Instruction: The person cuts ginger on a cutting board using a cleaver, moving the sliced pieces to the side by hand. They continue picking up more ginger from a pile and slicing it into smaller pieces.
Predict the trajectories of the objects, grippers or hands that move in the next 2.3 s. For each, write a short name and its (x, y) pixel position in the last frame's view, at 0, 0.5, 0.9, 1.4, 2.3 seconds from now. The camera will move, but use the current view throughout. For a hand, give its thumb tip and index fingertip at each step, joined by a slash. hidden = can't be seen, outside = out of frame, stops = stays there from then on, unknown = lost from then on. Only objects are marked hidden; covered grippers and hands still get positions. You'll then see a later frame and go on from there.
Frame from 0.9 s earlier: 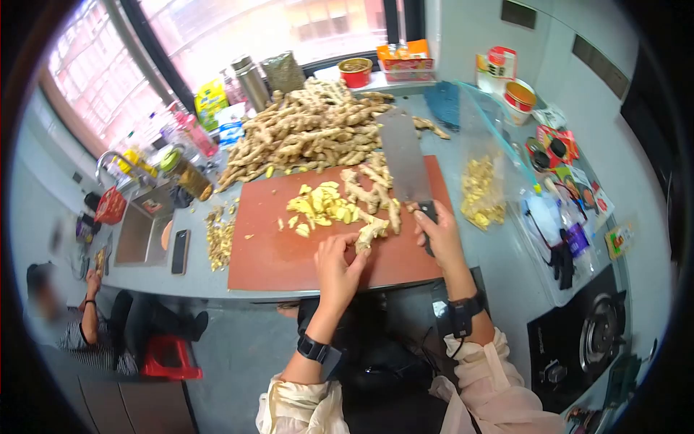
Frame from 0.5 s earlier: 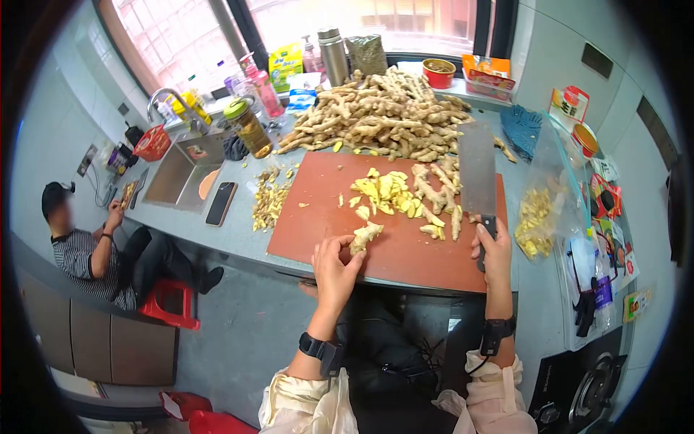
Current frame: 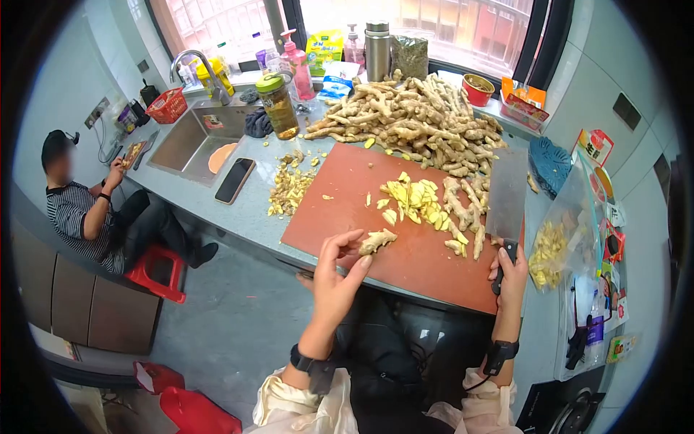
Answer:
left hand: (371, 261)/(358, 234) outside outside (224, 379)/(265, 364) (354, 171)/(345, 156)

